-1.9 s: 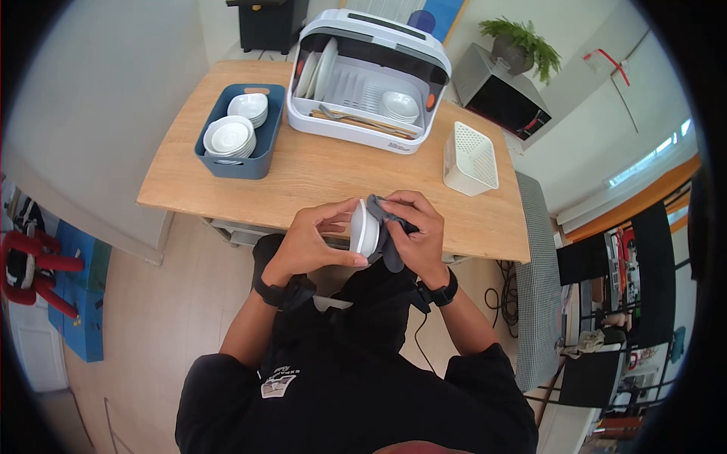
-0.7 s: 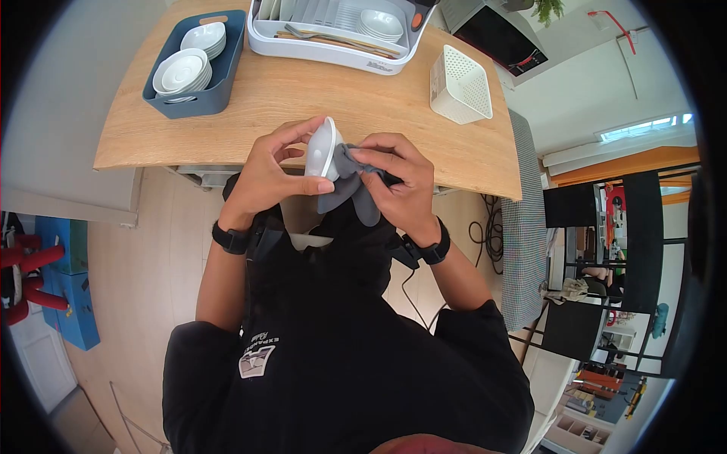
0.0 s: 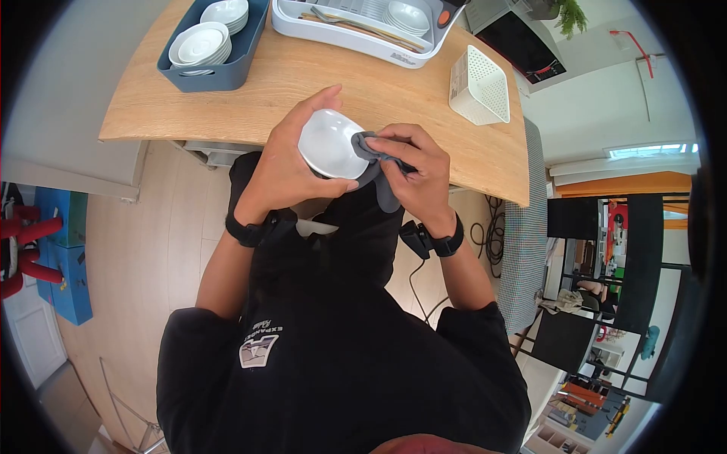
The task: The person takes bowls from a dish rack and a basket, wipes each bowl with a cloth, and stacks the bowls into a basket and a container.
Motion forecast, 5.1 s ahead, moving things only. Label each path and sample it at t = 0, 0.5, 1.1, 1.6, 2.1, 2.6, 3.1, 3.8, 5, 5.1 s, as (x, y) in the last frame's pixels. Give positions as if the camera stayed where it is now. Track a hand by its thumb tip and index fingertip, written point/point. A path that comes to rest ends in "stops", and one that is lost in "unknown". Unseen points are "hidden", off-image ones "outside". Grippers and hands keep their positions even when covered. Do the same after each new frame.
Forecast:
small white square bowl: (332, 144) (356, 170) (351, 158) (351, 162) (357, 168) (338, 144) (344, 143) (302, 118) (249, 4) outside
gray cloth: (378, 166) (382, 181) (374, 194) (379, 186) (383, 184) (377, 174) (381, 175) (496, 171) stops
left hand: (351, 184)/(341, 92) (370, 213)/(372, 129) (364, 200)/(366, 122) (364, 206)/(369, 122) (371, 208)/(368, 129) (364, 188)/(341, 114) (349, 160)/(329, 126) (265, 117)/(295, 108) (245, 1)/(236, 8) outside/(236, 6)
right hand: (386, 161)/(371, 141) (382, 164)/(381, 157) (375, 176)/(373, 168) (380, 168)/(378, 159) (383, 169)/(382, 160) (388, 160)/(390, 152) (397, 159)/(402, 151) (523, 169)/(531, 169) (476, 152)/(482, 147) (476, 152)/(483, 147)

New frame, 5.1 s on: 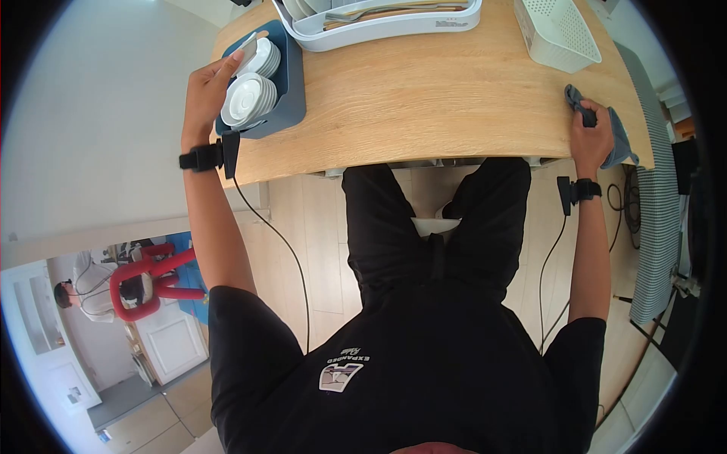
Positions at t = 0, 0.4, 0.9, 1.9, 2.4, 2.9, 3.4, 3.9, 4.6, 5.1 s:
small white square bowl: (244, 52) (256, 55) (255, 54) (256, 51) (260, 51) (256, 51) (257, 49) (253, 53) (247, 59) (247, 59)
left hand: (239, 52)/(244, 60) (256, 50)/(251, 61) (258, 57)/(253, 64) (264, 59)/(258, 63) (271, 63)/(257, 50) (265, 58)/(256, 58) (271, 50)/(254, 63) (334, 9)/(324, 9) outside outside

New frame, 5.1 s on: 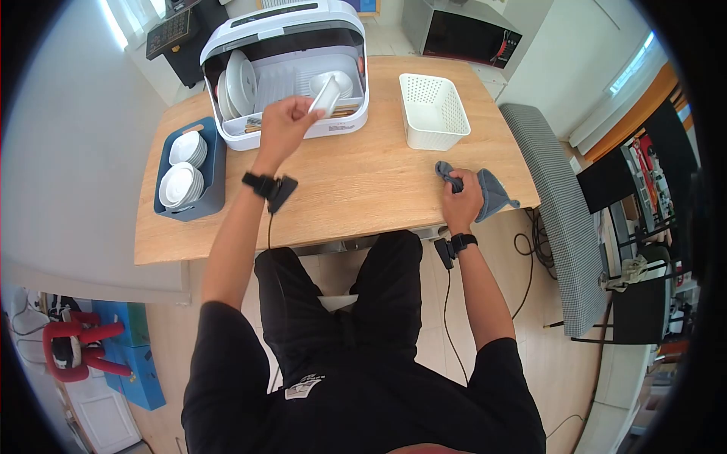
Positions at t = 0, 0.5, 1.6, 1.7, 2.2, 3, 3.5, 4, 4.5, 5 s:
small white square bowl: (326, 96) (283, 196) (273, 203) (272, 202) (273, 193) (245, 187) (268, 194) (262, 184) (269, 190) (271, 188)
gray cloth: (483, 190) (479, 190) (270, 186) (274, 183) (286, 178) (281, 197) (275, 185) (306, 185) (287, 191) (318, 187)
left hand: (322, 109)/(317, 104) (273, 196)/(277, 191) (276, 203)/(277, 191) (277, 203)/(279, 190) (274, 203)/(278, 191) (262, 198)/(262, 192) (266, 202)/(274, 193) (252, 199)/(262, 195) (268, 201)/(276, 193) (254, 198)/(266, 201)
right hand: (451, 183)/(454, 174) (451, 183)/(453, 175) (268, 202)/(260, 189) (271, 200)/(265, 186) (277, 178)/(276, 164) (281, 205)/(267, 184) (286, 187)/(263, 176) (299, 182)/(285, 164) (292, 194)/(272, 184) (313, 179)/(301, 161)

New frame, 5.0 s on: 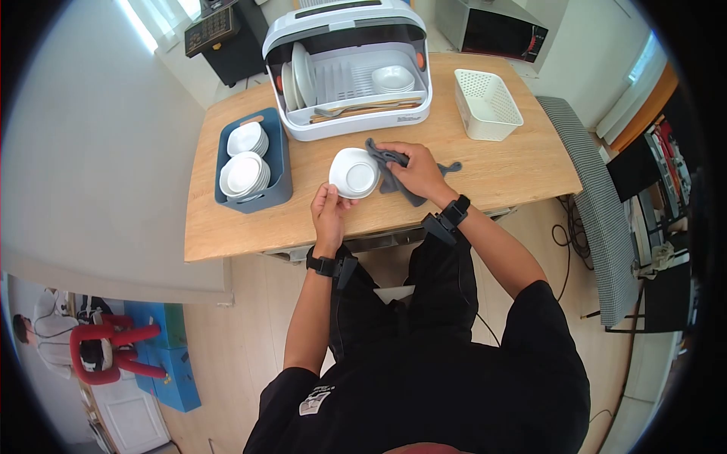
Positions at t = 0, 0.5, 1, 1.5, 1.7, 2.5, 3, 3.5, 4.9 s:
small white square bowl: (354, 173) (337, 184) (345, 192) (341, 184) (341, 182) (344, 183) (351, 191) (346, 183) (342, 189)
gray cloth: (396, 173) (383, 190) (391, 186) (388, 186) (383, 189) (377, 199) (369, 189) (373, 204) (376, 205)
left hand: (332, 184)/(344, 188) (315, 183)/(323, 169) (314, 184)/(341, 173) (315, 182)/(334, 169) (315, 181)/(337, 172) (328, 182)/(332, 168) (334, 184)/(341, 170) (333, 186)/(333, 170) (329, 178)/(334, 178)
right hand: (391, 165)/(379, 148) (378, 187)/(358, 172) (360, 195)/(343, 192) (358, 195)/(345, 186) (353, 200)/(343, 192) (360, 197)/(352, 193) (362, 175)/(353, 168) (362, 200)/(354, 195) (375, 192)/(371, 177)

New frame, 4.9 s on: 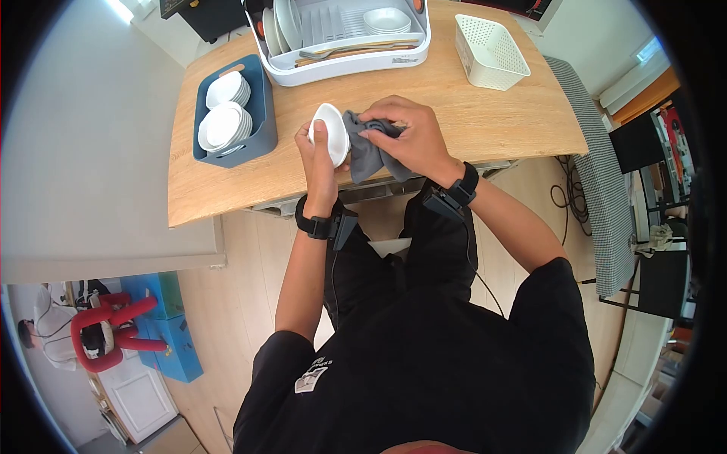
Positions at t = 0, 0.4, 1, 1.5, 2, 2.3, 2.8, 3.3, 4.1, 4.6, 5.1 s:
small white square bowl: (331, 134) (349, 145) (331, 132) (254, 110) (213, 86) (218, 74) (219, 77) (223, 84) stops
gray cloth: (369, 150) (373, 145) (371, 161) (478, 116) (573, 118) (550, 119) stops
left hand: (315, 122)/(322, 123) (342, 140)/(342, 117) (316, 129)/(319, 115) (262, 109)/(237, 97) (225, 86)/(189, 78) (226, 69)/(195, 71) (227, 70)/(199, 72) (237, 82)/(212, 73) (309, 38)/(296, 37) (377, 34)/(380, 27) (383, 21)/(379, 15)
right hand: (368, 135)/(363, 119) (369, 127)/(363, 111) (370, 145)/(365, 131) (496, 102)/(500, 89) (582, 112)/(591, 109) (553, 113)/(560, 110) (542, 116)/(549, 113) stops

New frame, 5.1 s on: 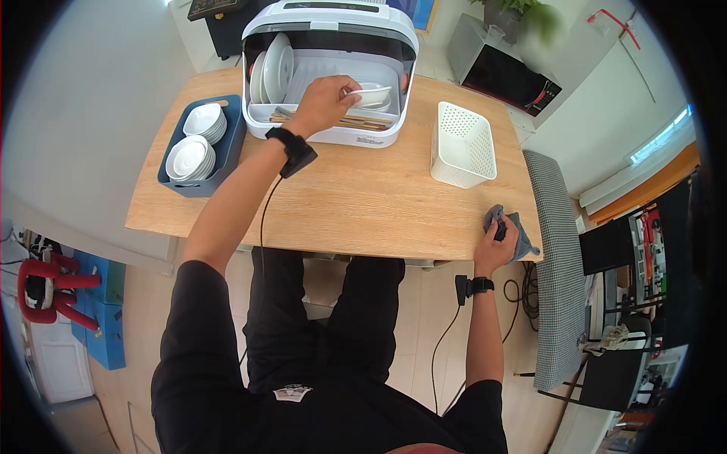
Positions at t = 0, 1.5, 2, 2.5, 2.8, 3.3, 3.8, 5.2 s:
small white square bowl: (370, 95) (307, 200) (312, 195) (295, 180) (285, 180) (298, 197) (293, 201) (303, 216)
gray cloth: (508, 230) (471, 210) (323, 198) (331, 197) (313, 209) (316, 199) (320, 217) (308, 241)
left hand: (358, 98)/(357, 91) (288, 209)/(293, 198) (292, 211)/(296, 200) (277, 200)/(285, 191) (277, 199)/(281, 190) (275, 203)/(285, 193) (278, 215)/(286, 206) (294, 232)/(297, 221)
right hand: (496, 221)/(503, 216) (475, 204)/(482, 194) (332, 193)/(320, 182) (331, 191)/(327, 176) (307, 209)/(297, 198) (316, 185)/(307, 172) (320, 216)/(310, 205) (315, 230)/(307, 218)

